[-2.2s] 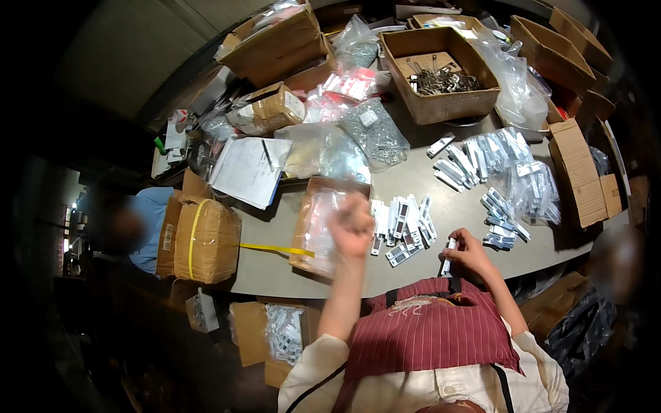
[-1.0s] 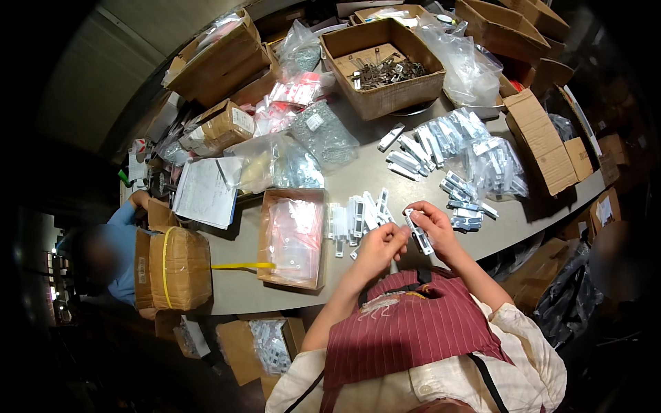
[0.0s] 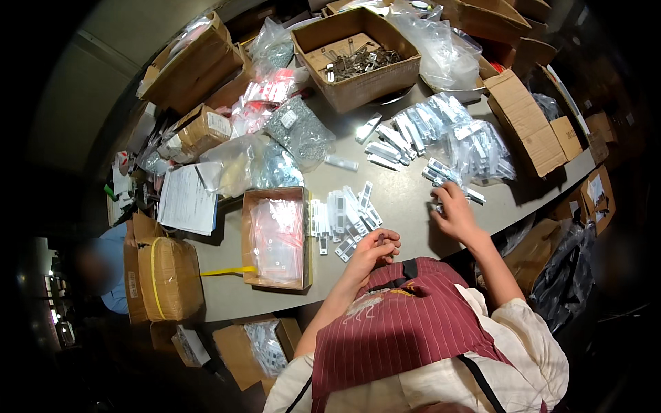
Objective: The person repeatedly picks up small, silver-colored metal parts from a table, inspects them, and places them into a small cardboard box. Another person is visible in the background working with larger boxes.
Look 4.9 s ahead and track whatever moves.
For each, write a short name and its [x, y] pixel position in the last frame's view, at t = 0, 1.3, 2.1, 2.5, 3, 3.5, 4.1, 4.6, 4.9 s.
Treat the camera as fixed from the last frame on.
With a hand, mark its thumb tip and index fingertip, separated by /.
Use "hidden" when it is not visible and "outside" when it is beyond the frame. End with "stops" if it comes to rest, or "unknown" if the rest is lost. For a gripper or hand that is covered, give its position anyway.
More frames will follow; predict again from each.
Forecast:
silver metal latch: [438, 202] [391, 232] [395, 234] [392, 233] [396, 221] [412, 209] [401, 221] [405, 215] [398, 219]
bunch of small dark metal clips: [383, 242] [369, 232] [374, 232] [376, 232] [379, 232] [382, 233] [392, 246] [388, 244] [395, 245]
left hand: [390, 244]/[397, 239] [386, 229]/[382, 228] [385, 232]/[386, 231] [381, 224]/[389, 232] [378, 220]/[387, 228] [372, 216]/[384, 221] [408, 246]/[399, 248] [402, 250]/[404, 250] [405, 244]/[399, 246]
right hand: [435, 212]/[435, 193] [404, 232]/[393, 232] [401, 238]/[394, 232] [395, 244]/[396, 235] [396, 232]/[398, 225] [419, 197]/[408, 205] [405, 213]/[398, 220] [408, 208]/[403, 212] [398, 220]/[400, 220]

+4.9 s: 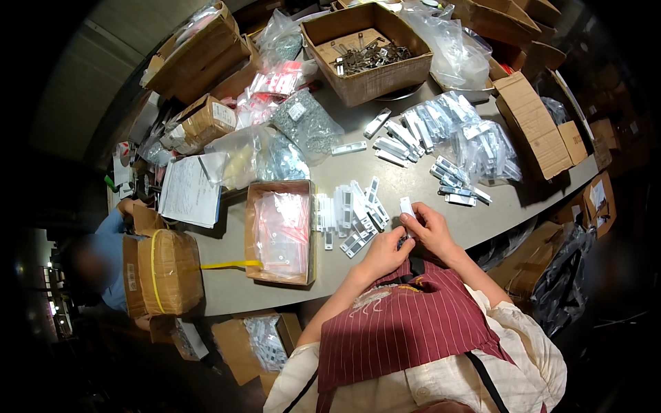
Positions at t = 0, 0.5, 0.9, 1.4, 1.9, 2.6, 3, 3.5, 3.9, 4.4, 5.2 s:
silver metal latch: [408, 216] [387, 196] [385, 190] stops
silver metal latch: hidden hidden hidden [431, 184] [428, 181] [439, 192] [427, 206] [433, 211] [432, 206] [422, 214] [403, 224]
bunch of small dark metal clips: [402, 242] [398, 255] [400, 234] [394, 229] [400, 225] [426, 194] [398, 200] [399, 206] [368, 236] [367, 246] [364, 262]
left hand: [412, 242]/[405, 243] [402, 264]/[411, 262] [405, 234]/[409, 240] [402, 228]/[402, 233] [410, 229]/[409, 231] [435, 189]/[433, 200] [390, 182]/[403, 192] [415, 200]/[405, 215] [373, 213]/[380, 217] [386, 266]/[387, 245] [356, 248]/[368, 260]
right hand: [406, 217]/[407, 217] [397, 208]/[397, 196] [456, 209]/[460, 196] [437, 211]/[441, 199] [429, 190]/[437, 186] [440, 198]/[441, 189] [431, 204]/[426, 192] [428, 208]/[421, 198] [434, 199]/[430, 192] [422, 207]/[419, 200] [408, 218]/[393, 213]

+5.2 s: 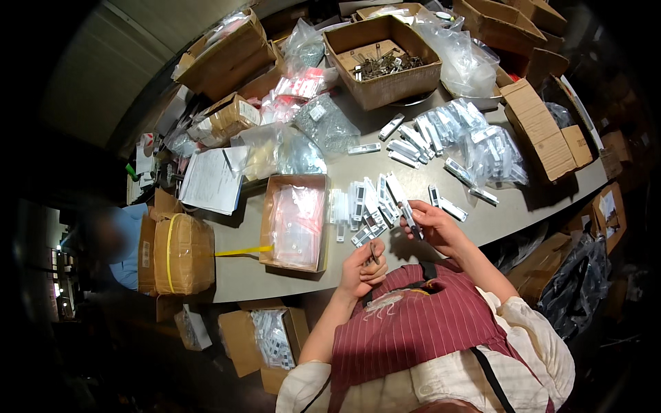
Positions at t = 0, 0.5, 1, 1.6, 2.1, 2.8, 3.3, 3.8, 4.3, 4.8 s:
silver metal latch: [411, 219] [417, 204] [410, 210] [405, 214] [390, 210] [390, 210] [390, 210] [390, 210] hidden hidden
silver metal latch: [434, 196] [434, 196] [434, 196] [434, 196] [430, 198] [419, 228] [420, 213] [416, 220] [423, 216] [418, 209]
bunch of small dark metal clips: [373, 254] [385, 244] [404, 221] [386, 253] [394, 243] [403, 245] [409, 246] [406, 244] [402, 242] [261, 192]
left hand: [365, 240]/[376, 252] [398, 233]/[399, 240] [415, 230]/[406, 236] [391, 241]/[398, 254] [399, 223]/[401, 236] [404, 223]/[392, 234] [418, 222]/[421, 243] [424, 229]/[417, 250] [412, 237]/[413, 253] [247, 177]/[254, 182]
right hand: [416, 212]/[403, 208] [424, 195]/[414, 192] [412, 208]/[409, 206] [400, 211]/[398, 204] [430, 203]/[436, 196] [411, 214]/[405, 221] [418, 198]/[411, 208] [414, 207]/[412, 217] [419, 200]/[415, 212] [428, 202]/[425, 196]

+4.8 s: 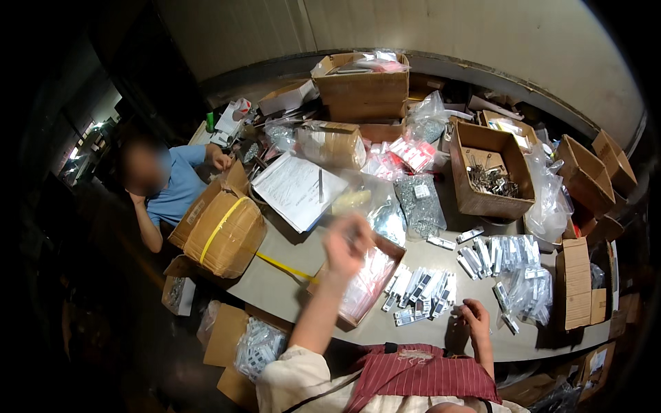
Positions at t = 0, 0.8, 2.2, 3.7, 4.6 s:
silver metal latch: [479, 322] [474, 320] [464, 317] [468, 331] [451, 334]
bunch of small dark metal clips: [351, 237] hidden [431, 318] [439, 318] hidden
left hand: [345, 217]/[351, 226] [346, 185]/[348, 178] [441, 299]/[441, 308] [444, 326]/[443, 321] [439, 314]/[431, 325]
right hand: [465, 308]/[464, 302] [468, 328]/[479, 323] [470, 304]/[454, 311] [466, 312]/[457, 308] [435, 313]/[431, 308]

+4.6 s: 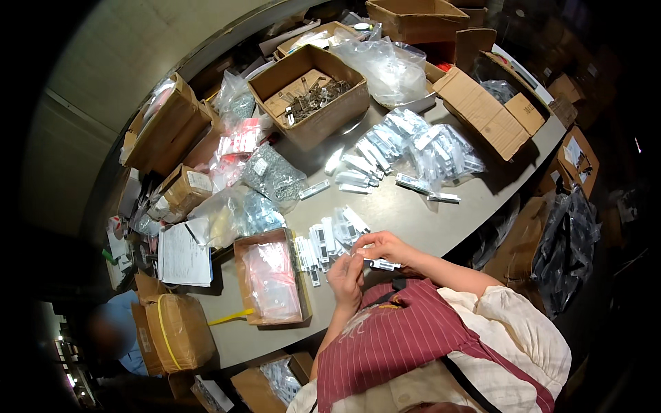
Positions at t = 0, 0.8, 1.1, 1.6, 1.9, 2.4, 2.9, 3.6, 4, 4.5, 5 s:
silver metal latch: [381, 264] [387, 257] [387, 255] [371, 227] hidden hidden hidden hidden hidden hidden hidden
silver metal latch: [444, 197] [444, 197] [444, 197] [444, 197] [444, 197] [433, 212] [421, 227] [391, 253] [385, 238] [384, 229] [390, 226]
bunch of small dark metal clips: hidden hidden [363, 256] [360, 259] hidden hidden hidden hidden hidden [349, 271] hidden
left hand: [355, 256]/[358, 270] [366, 251]/[372, 252] [376, 249]/[376, 243] [350, 249]/[355, 255] [367, 251]/[370, 256] [382, 250]/[387, 249] [390, 247]/[392, 248] [374, 246]/[379, 257] [363, 245]/[367, 256] [345, 257]/[350, 271] [379, 244]/[390, 254]
right hand: [359, 253]/[353, 251] [366, 245]/[360, 248] [367, 243]/[364, 249] [368, 221]/[363, 215] [397, 210]/[393, 193] [439, 205]/[436, 184] [421, 221]/[419, 229] [381, 235]/[383, 240] [389, 224]/[390, 235] [384, 213]/[384, 230] [387, 210]/[386, 221]

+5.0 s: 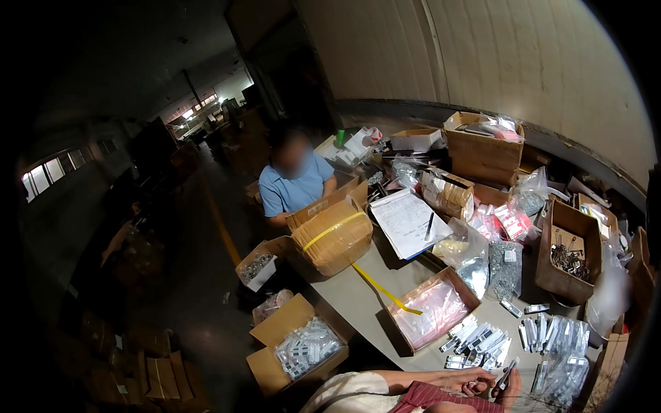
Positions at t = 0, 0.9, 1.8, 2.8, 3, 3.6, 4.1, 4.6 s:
silver metal latch: [505, 378] [504, 379] [495, 379] [493, 371] [492, 373] [491, 375] [491, 381] [494, 385]
left hand: [496, 377]/[491, 389] [498, 384]/[486, 392] [490, 392]/[478, 393] [484, 393]/[475, 393] [483, 395]/[476, 394] [481, 394]/[474, 393] [480, 400]/[472, 401] [480, 394]/[473, 399]
right hand: [517, 368]/[506, 373] [508, 368]/[501, 381] [496, 370]/[496, 378] [492, 365]/[494, 370] [492, 368]/[494, 373] [491, 370]/[493, 370] [489, 377]/[489, 377] [495, 371]/[489, 375]

